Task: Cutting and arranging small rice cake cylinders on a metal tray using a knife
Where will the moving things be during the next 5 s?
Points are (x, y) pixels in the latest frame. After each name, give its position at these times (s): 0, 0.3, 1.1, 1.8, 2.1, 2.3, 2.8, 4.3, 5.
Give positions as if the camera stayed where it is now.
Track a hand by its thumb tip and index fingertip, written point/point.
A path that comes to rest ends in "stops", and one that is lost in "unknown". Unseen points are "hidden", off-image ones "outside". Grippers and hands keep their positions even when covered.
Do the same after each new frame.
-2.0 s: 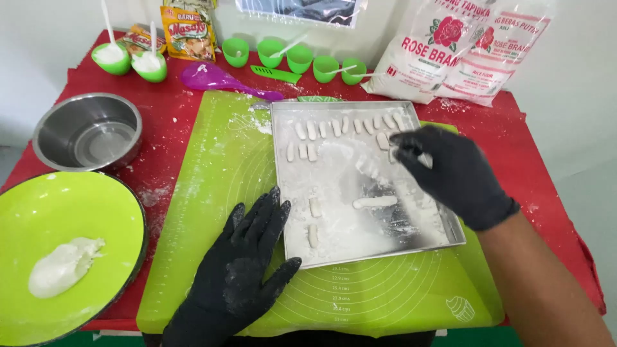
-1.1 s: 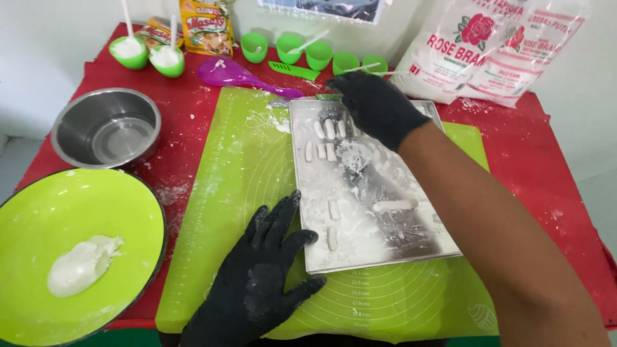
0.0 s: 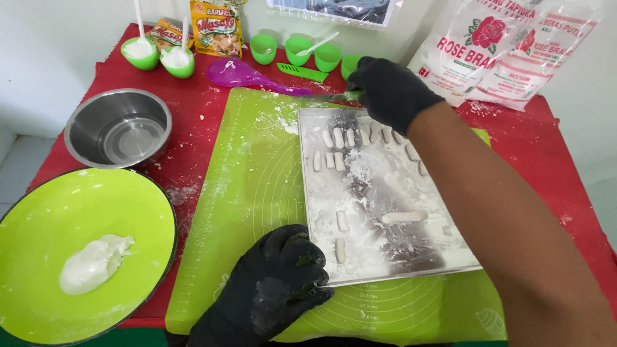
knife with green handle: (341, 96) (438, 154) (458, 268) (458, 268) (462, 270) (428, 276) (422, 273) (480, 263) (477, 265)
left hand: (332, 289)/(322, 274) (333, 292)/(325, 279) (338, 300)/(332, 286) stops
right hand: (365, 98)/(349, 89) (454, 171)/(448, 146) (459, 300)/(468, 264) (460, 296)/(461, 259) (465, 302)/(471, 265) (436, 307)/(435, 270) (427, 304)/(430, 267) (489, 287)/(496, 257) (496, 285)/(492, 259)

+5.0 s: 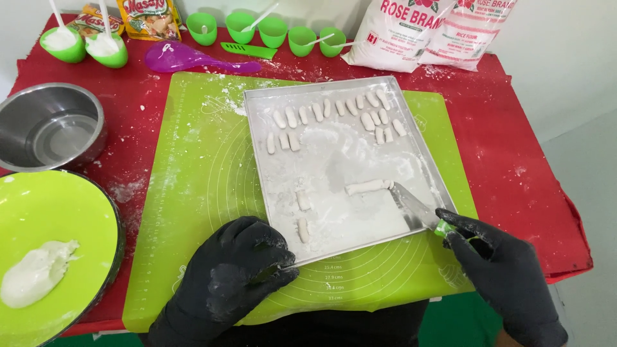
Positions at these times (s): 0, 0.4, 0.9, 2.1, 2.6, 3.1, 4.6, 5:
knife with green handle: (434, 223) (437, 217) (426, 179) (410, 150) (410, 150) (410, 150) (406, 227) (399, 227)
square metal tray: (344, 165) (344, 164) (344, 164) (342, 163) (321, 166) (303, 164) (353, 158) (350, 158)
tiny dough scrap: (389, 184) (387, 182) (387, 182) (397, 187) (218, 180) hidden hidden hidden
left hand: (296, 271)/(288, 258) (296, 269)/(288, 257) (295, 270)/(288, 260) (295, 268)/(289, 257) (289, 278)/(280, 238) (281, 275)/(275, 239) (301, 262)/(295, 253) (300, 263)/(295, 253)
right hand: (452, 239)/(448, 215) (458, 223)/(452, 212) (445, 188)/(434, 164) (407, 192)/(399, 183) (216, 185)/(204, 174) (42, 198)/(3, 193) (410, 257)/(414, 222) (402, 253)/(406, 220)

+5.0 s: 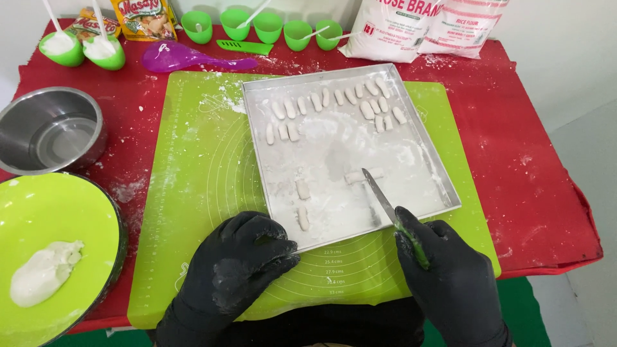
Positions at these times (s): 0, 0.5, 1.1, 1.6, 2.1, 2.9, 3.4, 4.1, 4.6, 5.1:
knife with green handle: (395, 221) (392, 221) (393, 223) (407, 219) (437, 173) (439, 190) (435, 218) (427, 214) (401, 216) (409, 213)
right hand: (400, 246)/(403, 213) (395, 244)/(396, 213) (398, 241)/(398, 213) (413, 243)/(413, 212) (453, 186)/(450, 161) (451, 206)/(449, 177) (447, 240)/(445, 206) (437, 237)/(443, 205) (409, 241)/(412, 209) (418, 235)/(426, 203)

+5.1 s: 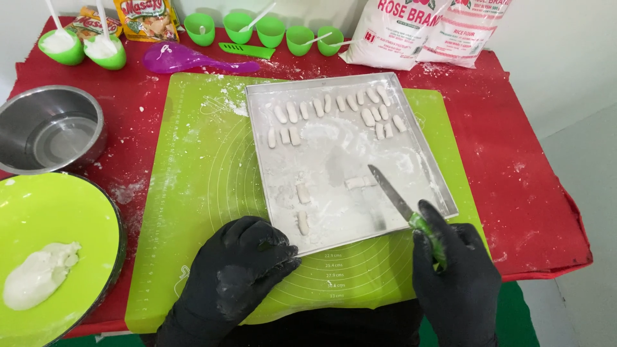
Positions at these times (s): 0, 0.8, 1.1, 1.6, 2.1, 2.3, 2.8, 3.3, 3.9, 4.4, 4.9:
knife with green handle: (410, 216) (400, 224) (398, 226) (397, 225) (399, 233) (402, 238) (468, 184) (424, 127) (448, 104) (450, 116) (437, 118)
left hand: (296, 261)/(292, 252) (307, 269)/(300, 263) (305, 269)/(298, 262) (304, 270)/(296, 263) (305, 267)/(295, 263) (304, 266)/(296, 262) (303, 270)/(297, 267) (296, 267)/(291, 259) (299, 264)/(278, 260) (293, 257)/(284, 245) (293, 252)/(283, 223)
right hand: (418, 238)/(426, 206) (404, 245)/(412, 216) (403, 248)/(408, 221) (404, 242)/(404, 214) (406, 257)/(408, 227) (407, 268)/(414, 233) (484, 199)/(488, 180) (435, 143)/(433, 119) (462, 119)/(459, 95) (460, 127)/(459, 115) (444, 128)/(447, 120)

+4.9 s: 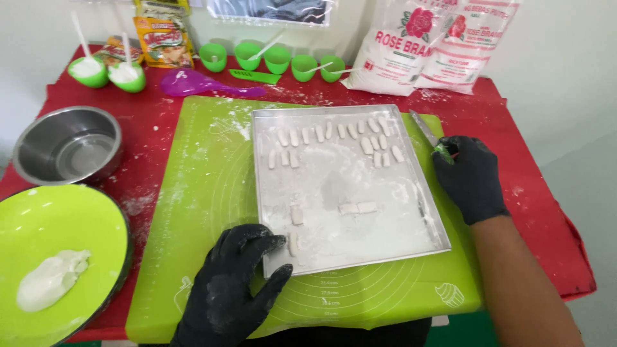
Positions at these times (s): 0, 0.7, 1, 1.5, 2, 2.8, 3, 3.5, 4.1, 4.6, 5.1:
knife with green handle: (434, 142) (397, 137) stops
lump of white dough: (51, 280) (51, 280) (51, 280) (29, 300) (49, 299) (28, 314) (30, 309) (30, 309) (48, 296) (32, 294) (22, 281)
stainless steel bowl: (67, 146) (67, 146) (67, 146) (67, 146) (67, 146) (67, 146) (67, 146) (77, 128) (13, 137) stops
lime green plate with dark rim: (48, 267) (48, 267) (53, 265) (72, 256) (86, 256) (104, 254) (97, 262) (101, 260) (94, 247) (91, 242) (87, 237)
left hand: (287, 268)/(279, 240) (90, 322)/(71, 291) outside outside outside outside outside outside outside outside outside
right hand: (440, 152)/(443, 145) (307, 200)/(282, 178) (73, 274)/(26, 263) (43, 287)/outside (66, 282)/(11, 304) (11, 316)/outside (62, 128)/(61, 108) (119, 124)/(121, 116) (107, 304)/(46, 256) (91, 268)/(55, 272) (94, 266)/(38, 272)

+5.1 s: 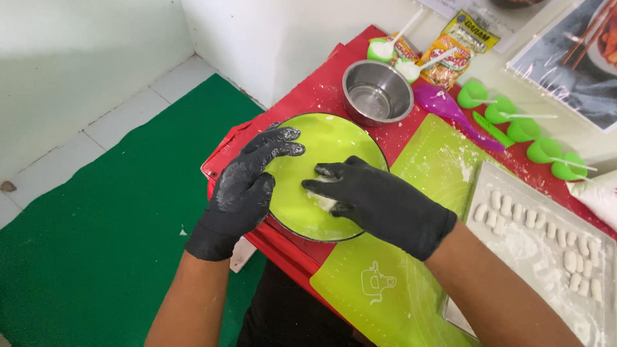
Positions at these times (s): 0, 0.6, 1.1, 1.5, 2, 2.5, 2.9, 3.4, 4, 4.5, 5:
lump of white dough: (325, 196) (329, 167) (330, 180) (324, 180) (339, 178) (330, 180) (332, 178) (330, 178) (319, 202) (325, 195) (321, 180)
left hand: (270, 176)/(296, 151) (271, 174)/(294, 151) (273, 171)/(297, 150) (273, 173)/(299, 152) (274, 176)/(298, 154) (274, 175)/(300, 153) (274, 176)/(300, 154) (277, 171)/(300, 153) (261, 191)/(296, 158) (276, 173)/(300, 154) (270, 181)/(301, 153)
right hand: (332, 207)/(303, 186) (321, 167)/(316, 159) (343, 188)/(312, 150) (336, 196)/(312, 178) (331, 172)/(320, 162) (335, 193)/(314, 167) (326, 184)/(319, 167) (342, 191)/(310, 163) (314, 210)/(301, 184) (325, 201)/(311, 190) (320, 172)/(305, 146)

